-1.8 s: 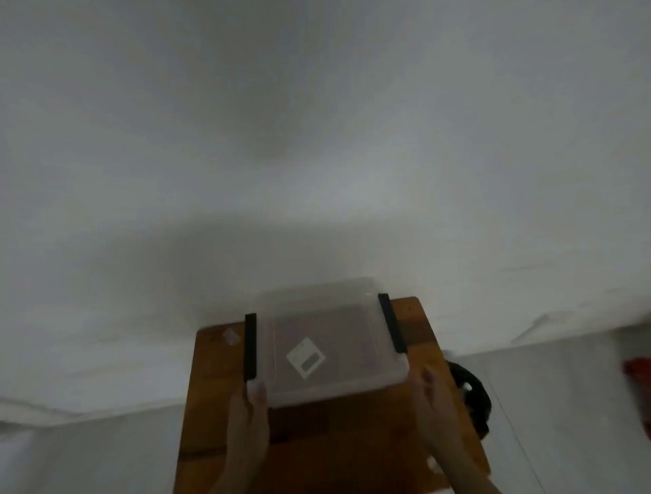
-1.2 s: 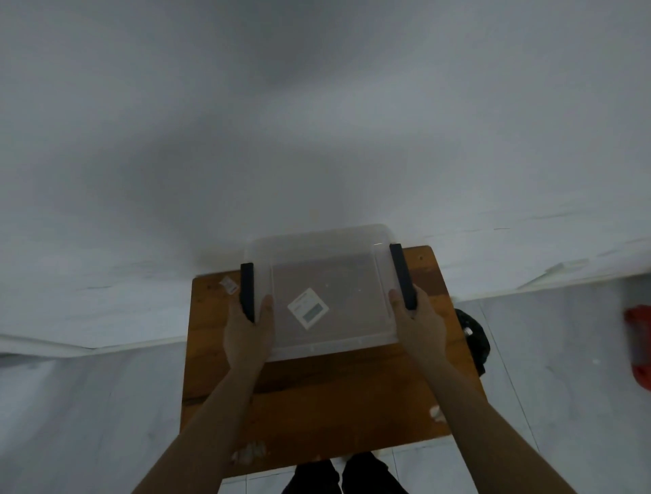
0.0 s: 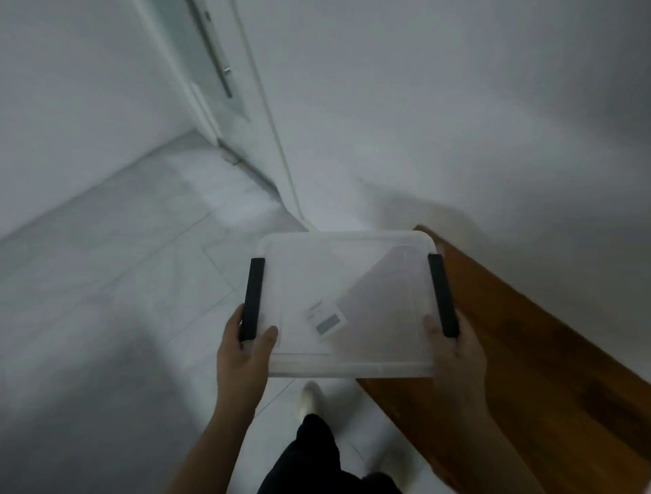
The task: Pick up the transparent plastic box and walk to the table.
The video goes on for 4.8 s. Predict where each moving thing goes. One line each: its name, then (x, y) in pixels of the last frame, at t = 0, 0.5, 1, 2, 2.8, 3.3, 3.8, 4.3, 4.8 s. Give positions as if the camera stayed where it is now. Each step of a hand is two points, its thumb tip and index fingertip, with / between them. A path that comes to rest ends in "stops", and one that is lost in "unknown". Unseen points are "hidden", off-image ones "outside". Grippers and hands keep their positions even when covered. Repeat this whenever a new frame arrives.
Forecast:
transparent plastic box with black latches: (348, 308) outside outside outside outside outside hidden hidden hidden
transparent plastic lid: (348, 298) outside outside outside outside outside hidden hidden hidden
small white digital timer: (325, 320) outside outside outside outside outside hidden hidden hidden
left hand: (272, 328)/(252, 303) outside outside outside outside unknown
right hand: (423, 320)/(427, 312) (82, 301)/(98, 276) outside outside outside outside unknown

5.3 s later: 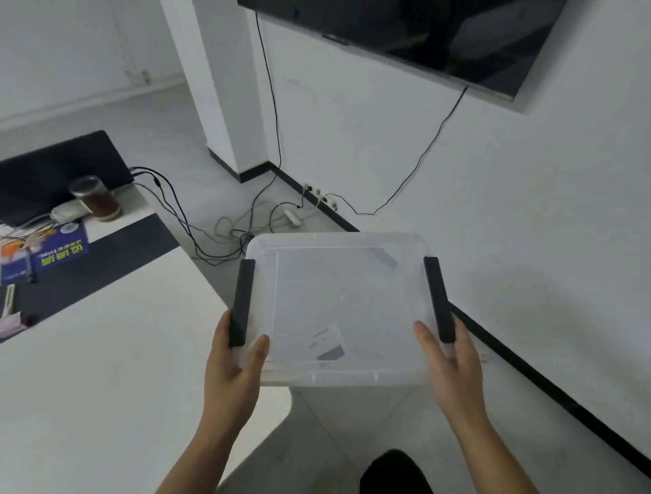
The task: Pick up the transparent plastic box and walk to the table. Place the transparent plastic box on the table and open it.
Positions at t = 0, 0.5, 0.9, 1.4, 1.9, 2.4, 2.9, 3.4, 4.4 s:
transparent plastic box with black latches: (341, 312) (232, 219) (135, 253) (71, 267) (57, 268) (47, 271) stops
transparent plastic lid: (341, 306) (230, 218) (133, 255) (69, 271) (54, 274) (53, 278) (55, 274) (130, 240) (165, 272)
small white digital timer: (327, 344) (244, 251) (165, 274) (112, 282) (99, 285) stops
left hand: (264, 338)/(245, 307) (200, 258)/(156, 257) (108, 296)/(100, 307) (64, 305)/(66, 320) (51, 306)/(57, 325) (53, 312)/(44, 338) (53, 311)/(43, 331) (126, 266)/(114, 267) (137, 308)/(127, 330)
right hand: (415, 326)/(427, 308) (279, 194)/(276, 191) (163, 209)/(159, 211) (83, 224)/(82, 226) (62, 227)/(64, 226) (62, 221)/(66, 229) (59, 224)/(58, 227) (142, 210)/(141, 210) (149, 236)/(139, 226)

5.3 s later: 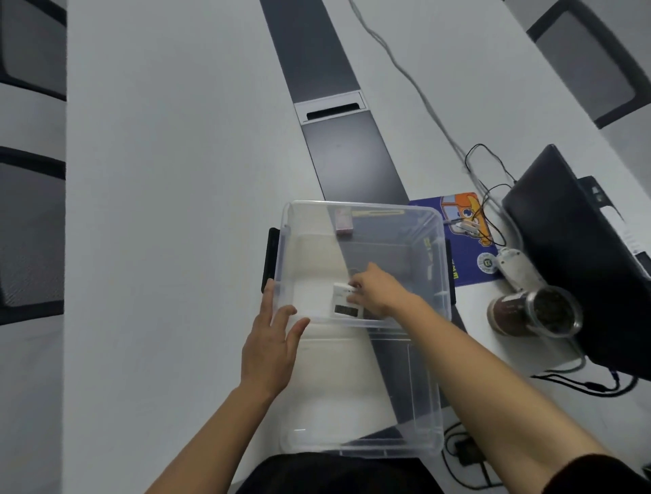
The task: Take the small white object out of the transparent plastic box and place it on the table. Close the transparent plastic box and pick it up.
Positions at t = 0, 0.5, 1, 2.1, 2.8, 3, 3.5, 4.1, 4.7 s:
small white digital timer: (347, 303) (344, 307) (308, 369) (169, 365) (164, 385) (168, 374) stops
left hand: (304, 319)/(297, 314) (299, 308)/(288, 289) (294, 384)/(270, 360) (156, 374)/(168, 375) (136, 375)/(157, 382) (139, 379)/(164, 379) (152, 382)/(157, 372) (124, 381)/(131, 365) (293, 380)/(281, 379)
right hand: (349, 298)/(356, 292) (357, 308)/(356, 299) (344, 364)/(328, 342) (164, 382)/(152, 360) (169, 400)/(162, 374) (179, 388)/(182, 369) (183, 384)/(179, 375) (231, 393)/(240, 374) (392, 400)/(446, 387)

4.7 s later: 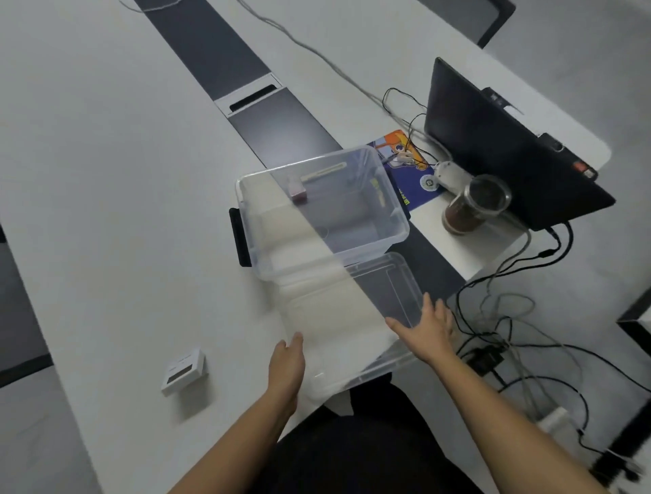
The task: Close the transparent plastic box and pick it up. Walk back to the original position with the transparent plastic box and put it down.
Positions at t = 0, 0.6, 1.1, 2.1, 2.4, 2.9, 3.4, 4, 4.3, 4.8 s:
transparent plastic box with black latches: (320, 213) (320, 213) (320, 213) (302, 282) (302, 280) (302, 277) (303, 276) (138, 382) outside outside
transparent plastic lid: (352, 324) (348, 330) (314, 215) (304, 276) (304, 274) (304, 273) (302, 270) (138, 372) outside outside
left hand: (296, 331)/(287, 340) (285, 341)/(282, 330) (249, 251)/(241, 229) (241, 303)/(198, 290) (242, 295)/(207, 295) (267, 294)/(228, 292) (246, 292)/(217, 285) outside outside outside
right hand: (387, 319)/(428, 294) (411, 319)/(423, 316) (397, 204)/(396, 186) (379, 278)/(398, 260) (375, 270)/(411, 257) (355, 276)/(382, 275) (363, 269)/(383, 254) (219, 317)/(223, 259) outside outside

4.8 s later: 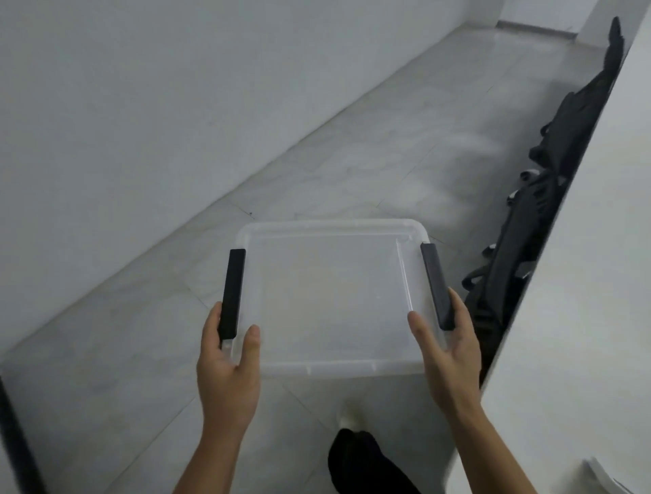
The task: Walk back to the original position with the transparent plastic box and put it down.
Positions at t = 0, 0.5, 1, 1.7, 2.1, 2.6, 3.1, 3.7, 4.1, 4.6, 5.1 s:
transparent plastic box with black latches: (336, 299) (336, 117) (384, 36) outside outside outside outside outside outside outside outside
transparent plastic lid: (336, 293) (337, 110) (385, 31) outside outside outside outside outside outside outside outside
left hand: (254, 327)/(224, 301) (283, 123)/(266, 109) (344, 40)/(336, 32) outside outside outside outside outside outside outside outside
right hand: (414, 319)/(444, 284) (384, 124)/(406, 117) (412, 39)/(435, 36) outside outside outside outside outside outside outside outside

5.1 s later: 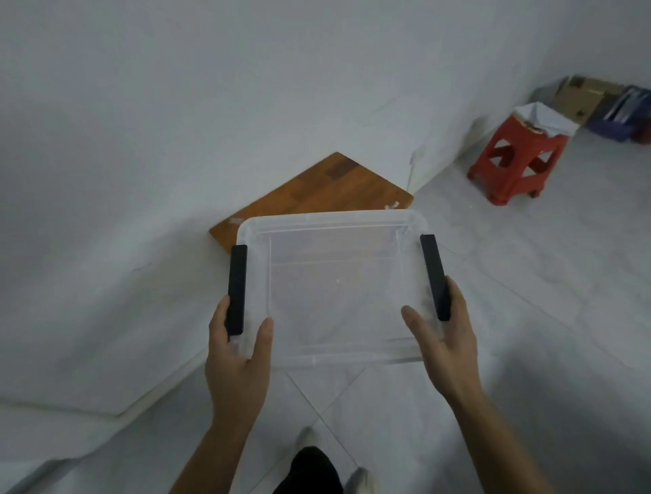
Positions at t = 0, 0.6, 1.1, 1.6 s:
transparent plastic box with black latches: (338, 290) (317, 189) (292, 170) (292, 168)
transparent plastic lid: (338, 285) (316, 187) (290, 167) (290, 166)
left hand: (267, 321)/(229, 297) (288, 205)/(265, 206) (275, 191)/(253, 193) (270, 186)/(249, 191)
right hand: (408, 310)/(443, 275) (345, 186)/(366, 168) (314, 162)/(320, 139) (313, 162)/(316, 143)

